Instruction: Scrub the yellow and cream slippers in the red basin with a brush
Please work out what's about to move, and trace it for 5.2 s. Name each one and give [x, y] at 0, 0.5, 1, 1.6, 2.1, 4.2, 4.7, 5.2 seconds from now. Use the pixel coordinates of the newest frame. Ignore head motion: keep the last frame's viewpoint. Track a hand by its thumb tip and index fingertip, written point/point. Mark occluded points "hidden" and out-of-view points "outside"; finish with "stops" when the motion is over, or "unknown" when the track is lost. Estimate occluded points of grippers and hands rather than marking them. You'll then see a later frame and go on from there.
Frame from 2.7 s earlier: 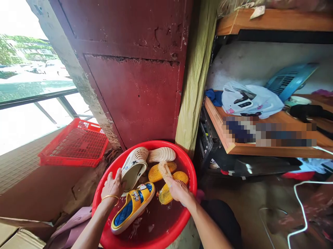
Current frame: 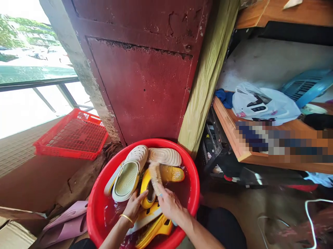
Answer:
scrub brush with blue handle: [157, 181] [141, 189] [157, 176] [166, 174] [151, 197] [155, 204] [152, 219] [152, 196]
yellow clog with green dinosaur: [148, 188] [149, 187] [147, 183] [145, 178] [143, 173] [144, 196] [137, 188] [133, 188]
right hand: [162, 201]/[156, 188] [157, 203]/[149, 190] [168, 192]/[161, 180] [171, 191]/[166, 177] [154, 206]/[150, 193] [152, 211]/[146, 203] [158, 224]/[150, 215] [173, 209]/[158, 199]

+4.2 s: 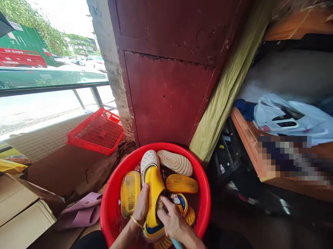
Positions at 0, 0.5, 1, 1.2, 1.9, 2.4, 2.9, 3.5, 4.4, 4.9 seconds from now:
scrub brush with blue handle: [163, 210] [160, 225] [161, 201] [163, 197] [154, 213] [165, 209] [173, 218] [171, 209] [166, 210] [167, 207]
yellow clog with green dinosaur: [153, 199] [148, 190] [144, 189] [144, 189] [144, 186] [151, 190] [158, 193] [159, 189] [160, 186] [158, 185]
left hand: [144, 184]/[151, 179] [147, 180]/[148, 174] [139, 174]/[148, 180] [138, 175]/[149, 180] [139, 176]/[147, 177] [149, 181]/[152, 180] [157, 188]/[157, 182] [160, 188]/[159, 186] [159, 185]/[157, 180] [154, 181]/[156, 177]
right hand: [161, 216]/[155, 206] [166, 231]/[158, 220] [182, 219]/[167, 204] [182, 214]/[169, 198] [162, 231]/[154, 211] [160, 212]/[153, 206] [185, 235]/[173, 221] [175, 220]/[168, 208] [179, 232]/[167, 219] [172, 220]/[163, 206]

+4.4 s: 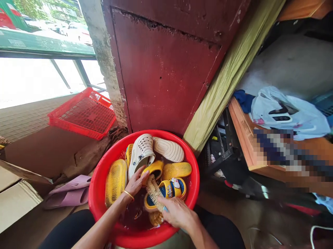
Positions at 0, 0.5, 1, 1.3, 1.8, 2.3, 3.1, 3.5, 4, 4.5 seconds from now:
scrub brush with blue handle: [156, 194] [157, 192] [151, 197] [148, 189] [149, 189] [149, 186] [155, 192] [166, 181] [166, 177] [162, 178]
yellow clog with green dinosaur: [152, 172] [150, 172] [144, 176] [140, 178] [141, 183] [141, 180] [141, 185] [146, 196] [148, 202] [150, 202]
left hand: [150, 171]/[149, 167] [146, 168]/[148, 164] [134, 162]/[145, 161] [135, 157]/[145, 162] [141, 162]/[147, 168] [138, 160]/[147, 166] [139, 166]/[142, 172] [145, 172]/[146, 176] [142, 184]/[148, 178] [146, 184]/[151, 179]
right hand: [167, 213]/[157, 201] [161, 203]/[154, 191] [158, 215]/[149, 198] [156, 207]/[148, 187] [160, 206]/[148, 192] [157, 200]/[148, 185] [166, 206]/[155, 193] [169, 191]/[164, 178] [170, 189]/[166, 177] [168, 191]/[162, 178]

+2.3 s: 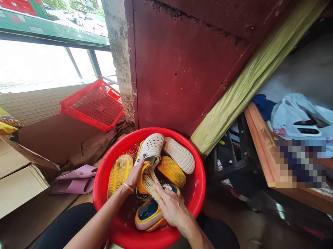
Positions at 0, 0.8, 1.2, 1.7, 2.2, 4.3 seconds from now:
scrub brush with blue handle: [154, 187] [159, 193] [172, 184] [171, 179] [167, 179] [167, 179]
yellow clog with green dinosaur: [146, 179] [145, 184] [148, 195] [150, 202] [152, 202] [154, 201]
left hand: [145, 158]/[152, 164] [144, 163]/[147, 170] [150, 170]/[150, 174] [146, 182]/[152, 177] [150, 182]/[154, 178] [153, 186]/[158, 173]
right hand: [161, 202]/[153, 185] [170, 210]/[160, 195] [175, 196]/[170, 180] [175, 192]/[170, 178] [172, 194]/[167, 179] [173, 193]/[168, 179]

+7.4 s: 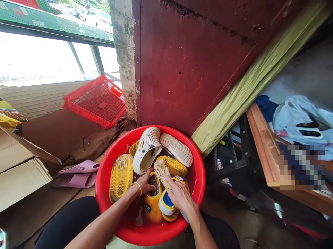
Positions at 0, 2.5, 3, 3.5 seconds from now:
scrub brush with blue handle: [165, 177] [180, 165] [173, 161] [169, 168]
right hand: [171, 191]/[166, 176] [170, 167]/[172, 166] [168, 174]/[175, 161] [171, 185]/[174, 168]

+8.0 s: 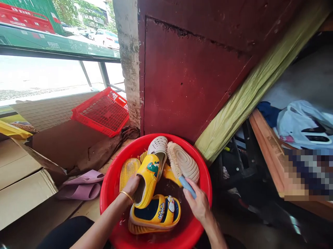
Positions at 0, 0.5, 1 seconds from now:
scrub brush with blue handle: [180, 172] [168, 171] [156, 178]
right hand: [188, 191]/[185, 180] [178, 193]/[173, 180] [178, 197]/[172, 185]

